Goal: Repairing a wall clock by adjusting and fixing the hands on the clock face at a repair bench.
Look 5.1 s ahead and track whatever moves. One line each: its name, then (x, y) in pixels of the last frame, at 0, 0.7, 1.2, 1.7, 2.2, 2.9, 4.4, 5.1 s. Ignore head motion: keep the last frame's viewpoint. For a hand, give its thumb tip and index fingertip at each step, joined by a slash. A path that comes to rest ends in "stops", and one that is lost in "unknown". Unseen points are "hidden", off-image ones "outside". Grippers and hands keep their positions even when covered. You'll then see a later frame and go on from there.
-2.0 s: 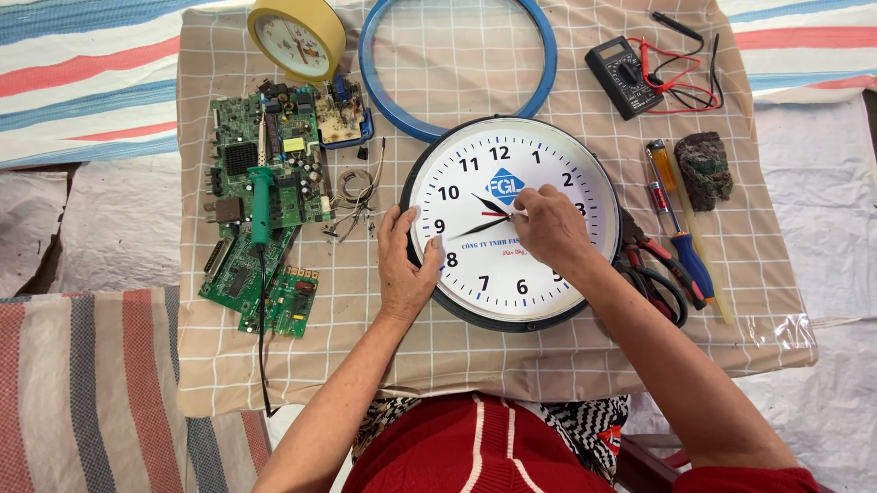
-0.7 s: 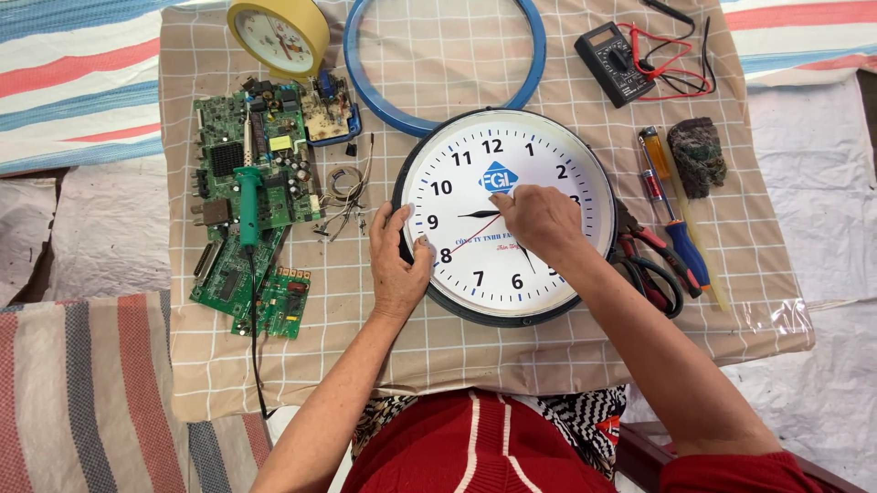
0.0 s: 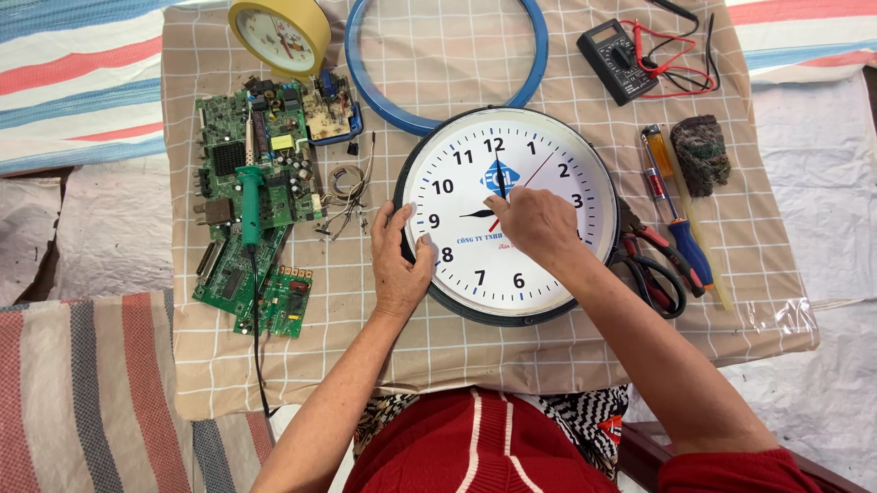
long black minute hand: (500, 178) (467, 212) (468, 215) (469, 219) (470, 222) (510, 174) hidden (552, 193)
thin red second hand: (533, 175) (468, 222) (496, 220) (508, 196) (471, 224) (539, 173) (491, 207) (493, 215)
right hand: (501, 200)/(508, 211) (502, 199)/(510, 212) (514, 206)/(502, 201) (504, 201)/(510, 209) (511, 195)/(517, 208) (507, 201)/(508, 203) (518, 208)/(511, 209) (512, 210)/(497, 205)

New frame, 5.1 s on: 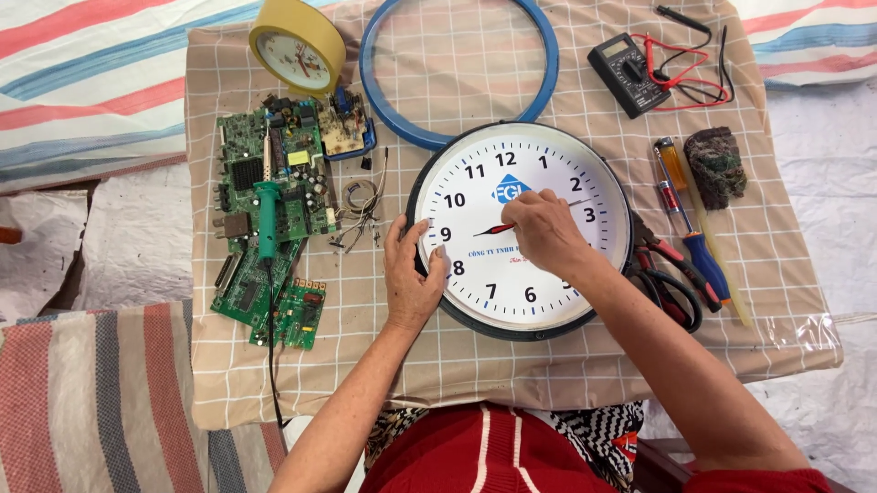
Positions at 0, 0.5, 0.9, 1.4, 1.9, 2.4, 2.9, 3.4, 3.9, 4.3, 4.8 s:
short black hour hand: (493, 230) (495, 233) (510, 205) (501, 208) (498, 237) hidden hidden hidden hidden hidden hidden
long black minute hand: (562, 207) (526, 231) (498, 251) (526, 224) (557, 195) (554, 203) (547, 203) (551, 203) (549, 201) (553, 202) (552, 212)
thin red second hand: (503, 229) (519, 201) (485, 230) (505, 210) (564, 201) (559, 207) (556, 205) (552, 202) (555, 187) (522, 235) (541, 225)
left hand: (437, 252)/(425, 224) (437, 252)/(425, 224) (437, 252)/(427, 225) (438, 252)/(428, 225) (438, 253)/(429, 227) (516, 228)/(518, 217) (526, 220)/(521, 218) (525, 232)/(519, 219) (529, 215)/(528, 214) (522, 221)/(526, 223) (525, 223)/(514, 219)
right hand: (522, 224)/(507, 219) (513, 214)/(523, 225) (532, 215)/(526, 212) (517, 218)/(514, 219) (526, 206)/(525, 212) (523, 257)/(550, 226) (523, 251)/(548, 227) (529, 254)/(551, 229) (529, 252)/(553, 227) (532, 250)/(553, 225) (561, 245)/(559, 214)

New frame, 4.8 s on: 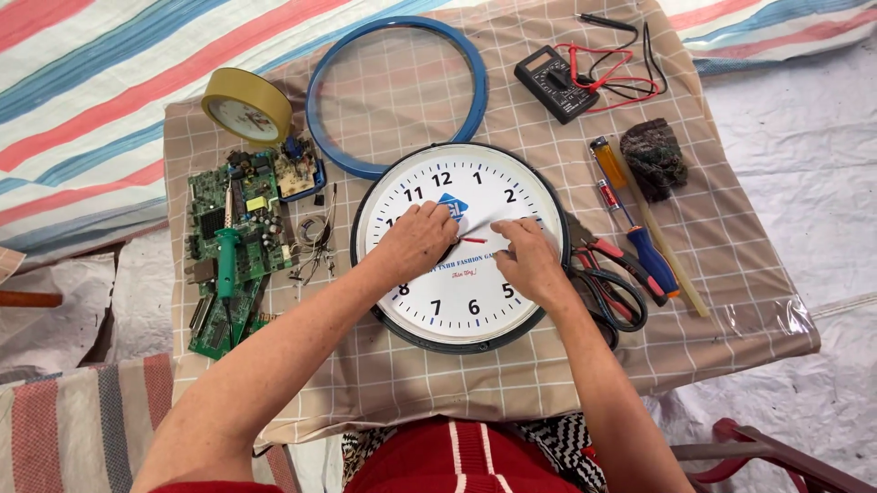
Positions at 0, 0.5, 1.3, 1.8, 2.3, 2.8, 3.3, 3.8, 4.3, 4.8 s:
long black minute hand: (480, 226) (482, 229) hidden hidden hidden (470, 267) (474, 258) (466, 201) (462, 210) (456, 240)
thin red second hand: (471, 240) (476, 228) (450, 280) (480, 252) (492, 218) (453, 204) (471, 248) (463, 218) (473, 232) (482, 246)
right hand: (499, 256)/(494, 226) (503, 257)/(495, 223) (501, 256)/(496, 228) (502, 251)/(497, 226) (517, 223)/(528, 207) (483, 279)/(489, 253) (490, 276)/(490, 251) (493, 285)/(488, 260) (474, 297)/(474, 279) (484, 286)/(498, 243)

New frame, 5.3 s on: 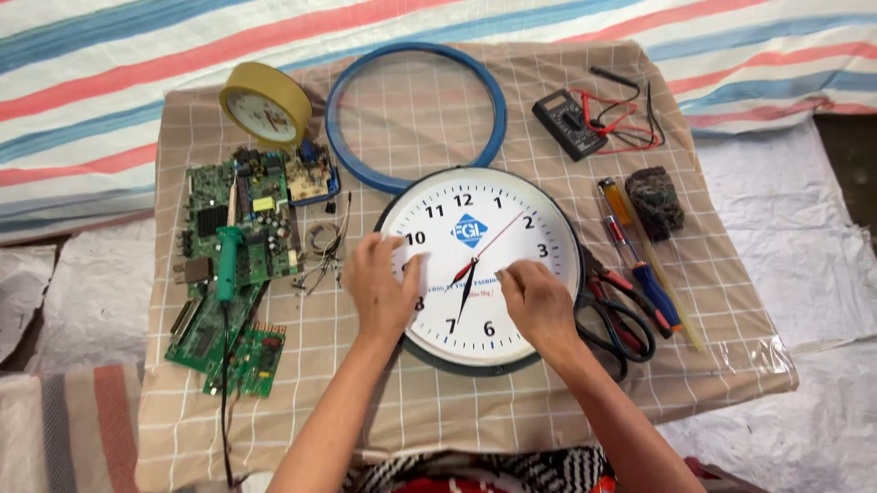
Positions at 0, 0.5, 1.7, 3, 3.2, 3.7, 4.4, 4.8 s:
thin red second hand: (496, 237) hidden (478, 227) (449, 281) (445, 289) (461, 259) (482, 249) (453, 237)
left hand: (419, 261)/(402, 246) (380, 270)/(373, 260) stops
right hand: (499, 276)/(505, 281) (475, 260)/(481, 264) (470, 256)/(478, 263) (470, 255)/(468, 258) (470, 248)/(482, 260) (473, 254)/(476, 255) (480, 252)/(473, 250) (468, 259)/(476, 262)

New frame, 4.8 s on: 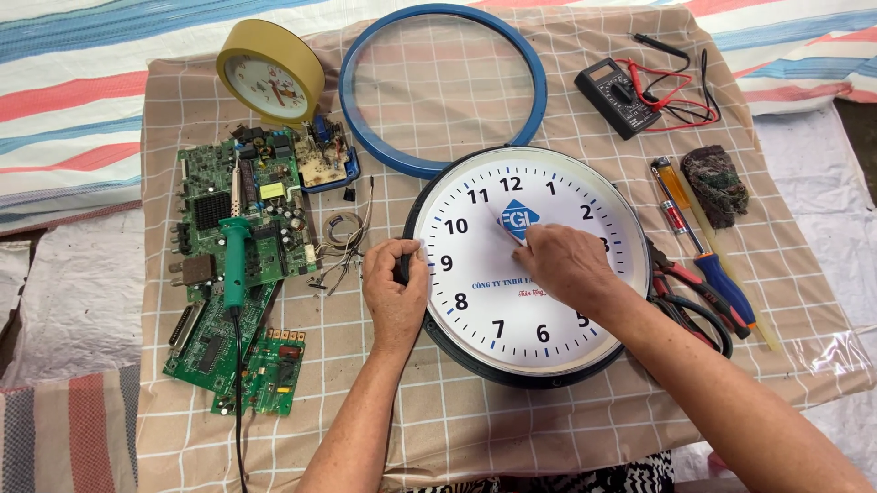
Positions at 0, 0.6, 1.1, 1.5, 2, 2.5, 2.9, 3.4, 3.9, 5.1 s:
short black hour hand: hidden (513, 238) (533, 278) (536, 278) hidden hidden hidden (522, 278) (526, 281) (511, 272)
long black minute hand: hidden hidden hidden hidden (489, 252) (535, 289) hidden hidden hidden hidden
thin red second hand: (500, 222) (519, 234) (515, 234) (517, 263) (488, 249) (496, 275) (528, 234) (508, 248) (515, 258) (561, 219)

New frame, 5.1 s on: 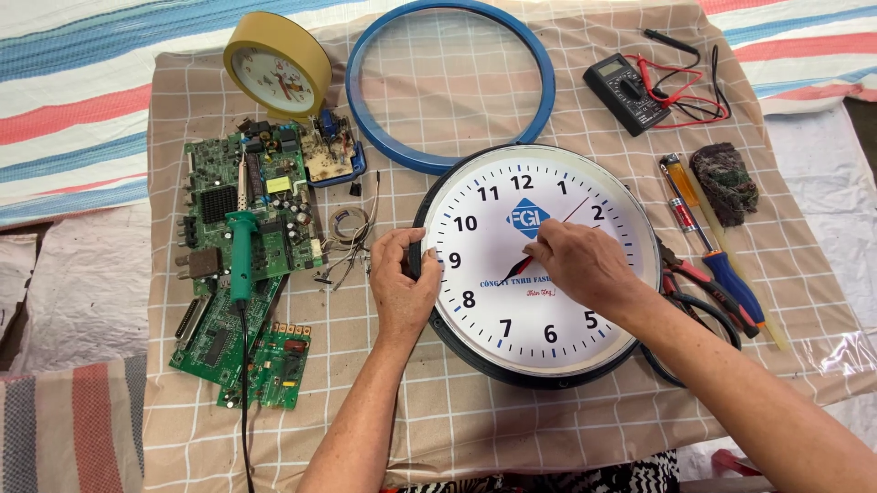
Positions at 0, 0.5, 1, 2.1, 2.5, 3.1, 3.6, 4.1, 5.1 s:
short black hour hand: (517, 270) (519, 275) (519, 275) (534, 281) (537, 284) (538, 288) (512, 257) (542, 281) (504, 255)
long black minute hand: hidden (492, 257) (492, 257) (502, 271) (572, 305) (557, 258) (544, 220) (517, 290) (496, 255)
thin red second hand: (567, 216) (497, 244) (497, 244) (496, 276) (528, 301) (522, 243) (550, 218) hidden hidden
right hand: (535, 243)/(540, 249) (531, 264)/(504, 262) (601, 479)/(605, 468) (549, 250)/(536, 254) (540, 243)/(528, 248) (535, 251)/(538, 255) (549, 249)/(543, 246) (540, 257)/(528, 260) (537, 252)/(531, 254)

